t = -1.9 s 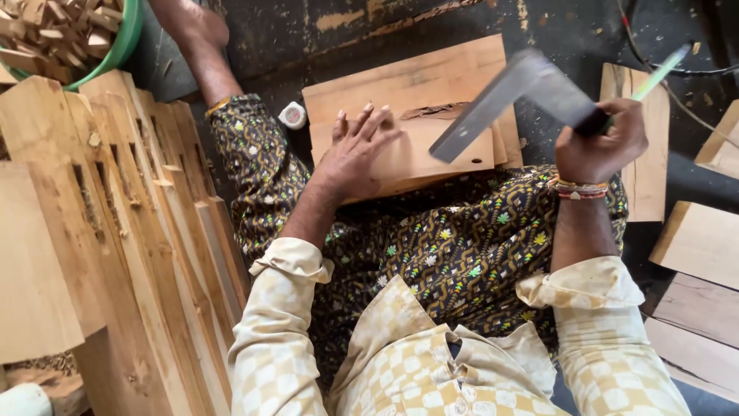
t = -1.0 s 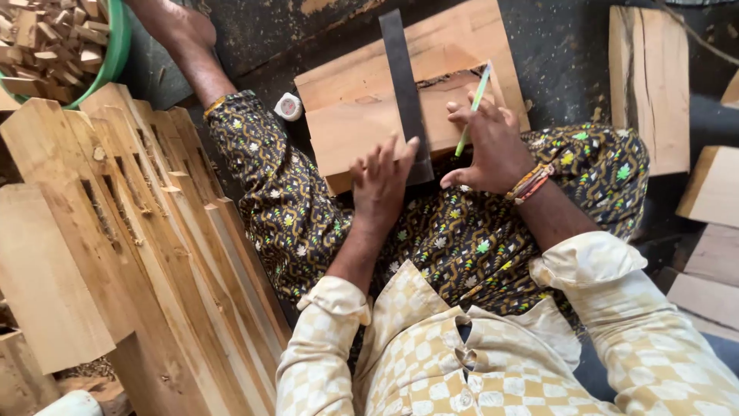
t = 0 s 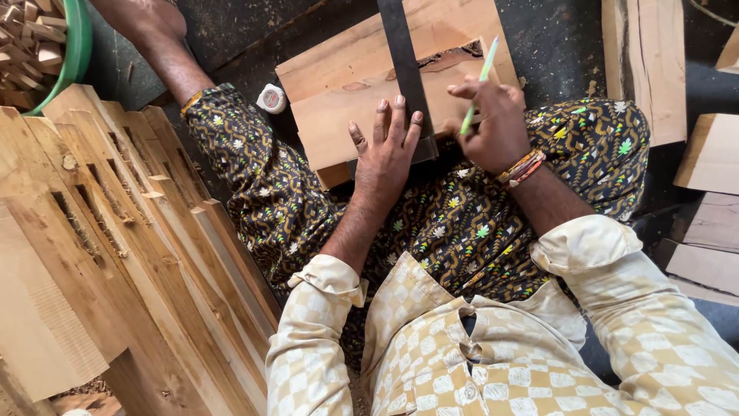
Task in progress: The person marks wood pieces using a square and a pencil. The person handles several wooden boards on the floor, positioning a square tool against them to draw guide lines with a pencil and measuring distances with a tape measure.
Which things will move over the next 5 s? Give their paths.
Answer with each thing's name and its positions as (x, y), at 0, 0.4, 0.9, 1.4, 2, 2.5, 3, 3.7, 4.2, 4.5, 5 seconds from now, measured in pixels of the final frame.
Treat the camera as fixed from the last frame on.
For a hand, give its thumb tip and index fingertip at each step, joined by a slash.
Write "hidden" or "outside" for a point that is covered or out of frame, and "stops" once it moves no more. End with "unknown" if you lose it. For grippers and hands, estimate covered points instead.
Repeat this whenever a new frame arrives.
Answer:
black metal try square: (408, 76) (410, 71) (412, 66) (410, 68) (336, 132) (258, 180) (203, 197) (201, 201) (196, 209) (185, 219) (194, 212)
green pencil: (479, 86) (460, 84) (457, 76) (463, 141) (439, 139) (446, 127) (445, 118) (438, 115) (438, 113) (421, 113) (323, 100)
left hand: (404, 147)/(416, 113) (405, 146)/(417, 114) (402, 145)/(416, 112) (403, 143)/(417, 108) (350, 169)/(360, 167) (387, 162)/(409, 166) (411, 163)/(414, 137) (414, 162)/(415, 138) (412, 161)/(417, 137) (413, 161)/(417, 137) (418, 156)/(419, 138)
right hand: (445, 126)/(456, 89) (452, 84)/(443, 61) (443, 73)/(442, 57) (446, 139)/(450, 140) (418, 169)/(421, 139) (447, 164)/(434, 139) (441, 165)/(435, 139) (434, 162)/(430, 138) (434, 162)/(433, 136) (411, 125)/(418, 120) (306, 104)/(328, 99)

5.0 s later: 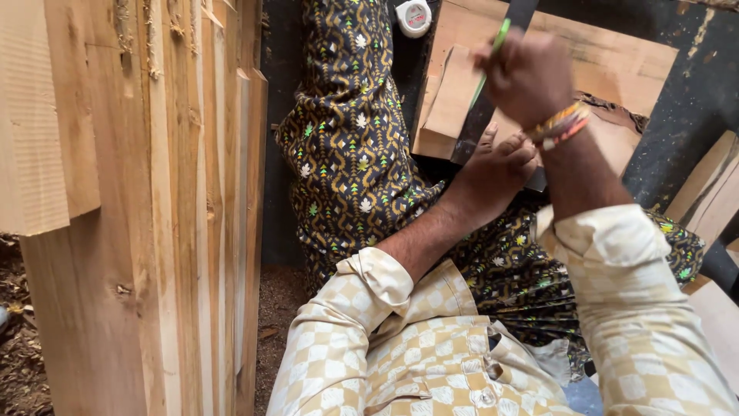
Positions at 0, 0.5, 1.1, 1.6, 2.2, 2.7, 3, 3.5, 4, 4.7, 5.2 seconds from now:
black metal try square: (478, 113) (494, 83) (671, 128) (719, 210) outside (727, 119) outside stops
green pencil: (491, 60) (647, 102) (670, 162) outside outside outside (738, 142) (702, 155) (713, 166) (668, 151) (679, 128)
wooden board with bark edge and dark knot: (533, 121) (529, 116) (584, 130) (584, 130) (584, 130) (577, 131) (567, 135) (564, 136) (584, 128) (552, 117) (551, 119)
left hand: (514, 178)/(527, 163) (521, 173)/(533, 156) (569, 231)/(616, 232) (627, 243)/(660, 226) (457, 95)/(462, 72) (461, 119)/(448, 60) (463, 102)/(437, 47) (442, 76)/(440, 43) (445, 94)/(450, 85) (440, 86)/(429, 58) (442, 94)/(426, 59)
right hand: (474, 50)/(491, 63) (634, 112)/(631, 87) (645, 181)/(654, 146) outside (712, 143)/outside (687, 159)/(732, 146) (678, 139)/(715, 123) (662, 143)/(697, 126) (681, 155)/(692, 140) (664, 137)/(664, 123) (651, 111)/(650, 108)

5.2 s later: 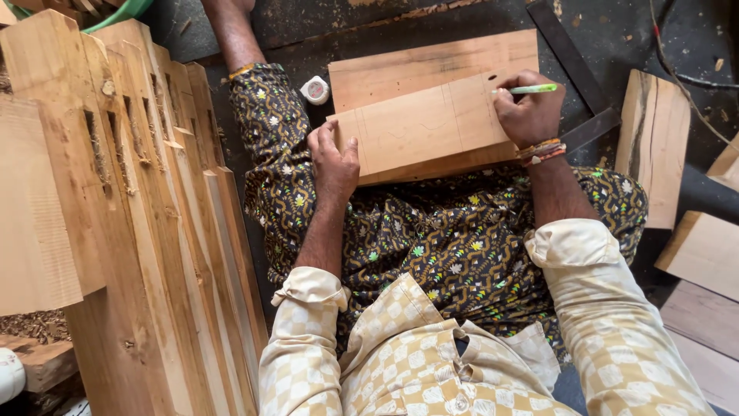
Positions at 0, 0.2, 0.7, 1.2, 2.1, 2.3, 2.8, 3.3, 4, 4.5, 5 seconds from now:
green pencil: (528, 89) (518, 90) (533, 115) (544, 117) (539, 120) (532, 119) (535, 118) (538, 116) (587, 113) (568, 112) (541, 116)
wooden board with bark edge and dark knot: (420, 125) (421, 125) (422, 124) (426, 122) (425, 136) (424, 136) (432, 139) stops
left hand: (351, 140)/(331, 122) (353, 140)/(332, 122) (352, 141)/(332, 121) (353, 141)/(332, 121) (346, 135)/(323, 122) (334, 128)/(332, 121) (323, 126)/(354, 123) (331, 123)/(354, 122) (352, 132)/(340, 122) (356, 148)/(319, 124) (358, 138)/(346, 122)
right hand: (501, 87)/(500, 85) (493, 85)/(494, 81) (506, 120)/(503, 117) (529, 96)/(521, 92) (527, 100)/(532, 87) (518, 108)/(527, 92) (521, 109)/(528, 94) (523, 107)/(533, 90) (575, 86)/(568, 77) (560, 89)/(554, 77) (523, 108)/(545, 94)

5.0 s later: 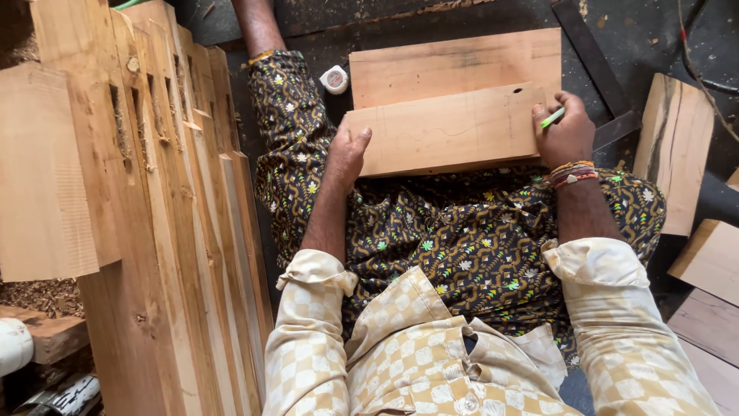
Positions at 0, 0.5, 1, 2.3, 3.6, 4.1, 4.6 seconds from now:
green pencil: (553, 117) (555, 119) (490, 142) (469, 132) (483, 129) stops
wooden board with bark edge and dark knot: (443, 129) (451, 132) (458, 130) stops
left hand: (367, 129)/(356, 113) (372, 128)/(369, 123) stops
right hand: (536, 107)/(558, 94) (535, 106)/(553, 96) (460, 134)/(455, 120) (444, 131)/(442, 127) (458, 120)/(458, 113) (453, 124)/(454, 123) (455, 123)/(458, 122)

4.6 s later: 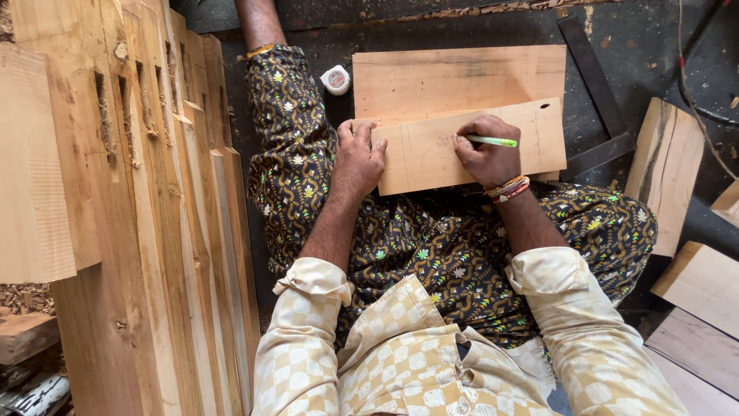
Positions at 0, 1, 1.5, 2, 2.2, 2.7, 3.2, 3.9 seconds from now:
green pencil: (488, 140) (499, 143) (491, 158) (500, 146) (606, 148) outside outside (543, 125)
wooden board with bark edge and dark knot: (468, 146) (463, 149) (465, 148) (540, 139) (654, 113) outside outside outside
plain reddish wooden board: (546, 177) (546, 177) (546, 177) (546, 177) (546, 177) (588, 171) (537, 157) (462, 117)
left hand: (381, 141)/(369, 124) (382, 142)/(369, 127) (377, 142)/(367, 127) (372, 132)/(368, 115) (359, 132)/(361, 117) (364, 137)/(359, 121) (345, 140)/(346, 120) (354, 109)/(351, 106)
right hand: (461, 135)/(464, 133) (473, 135)/(474, 134) (460, 172)/(476, 122) (503, 155)/(496, 127) (594, 160)/(628, 121) (667, 369)/(732, 409) (730, 412)/outside (539, 101)/(552, 98)

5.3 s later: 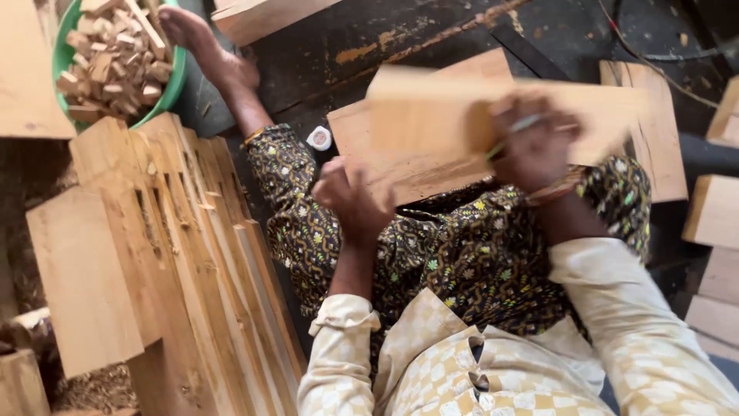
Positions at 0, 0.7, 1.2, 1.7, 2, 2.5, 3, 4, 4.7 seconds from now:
green pencil: (514, 133) outside outside (549, 192) (497, 160) (500, 162) (542, 136) (481, 169) (509, 132)
plain reddish wooden board: (502, 118) outside hidden hidden hidden hidden hidden hidden hidden
short pale wooden board: (81, 283) (81, 283) (81, 283) (81, 283) (64, 273) (86, 250) (406, 159) (421, 168) (434, 167)
left hand: (388, 184)/(362, 165) (380, 206)/(373, 191) (444, 206)/(447, 184) (198, 242)/(106, 235) (119, 286)/outside (152, 270)/(19, 254) (403, 205)/(387, 128) (364, 175)/(356, 165) (358, 168)/(360, 159)
right hand: (497, 141)/(499, 102) outside outside (515, 180)/(528, 161) (487, 156)/(489, 152) (487, 154)/(490, 150) (524, 126)/(525, 120) (464, 155)/(469, 146) (499, 120)/(507, 108)

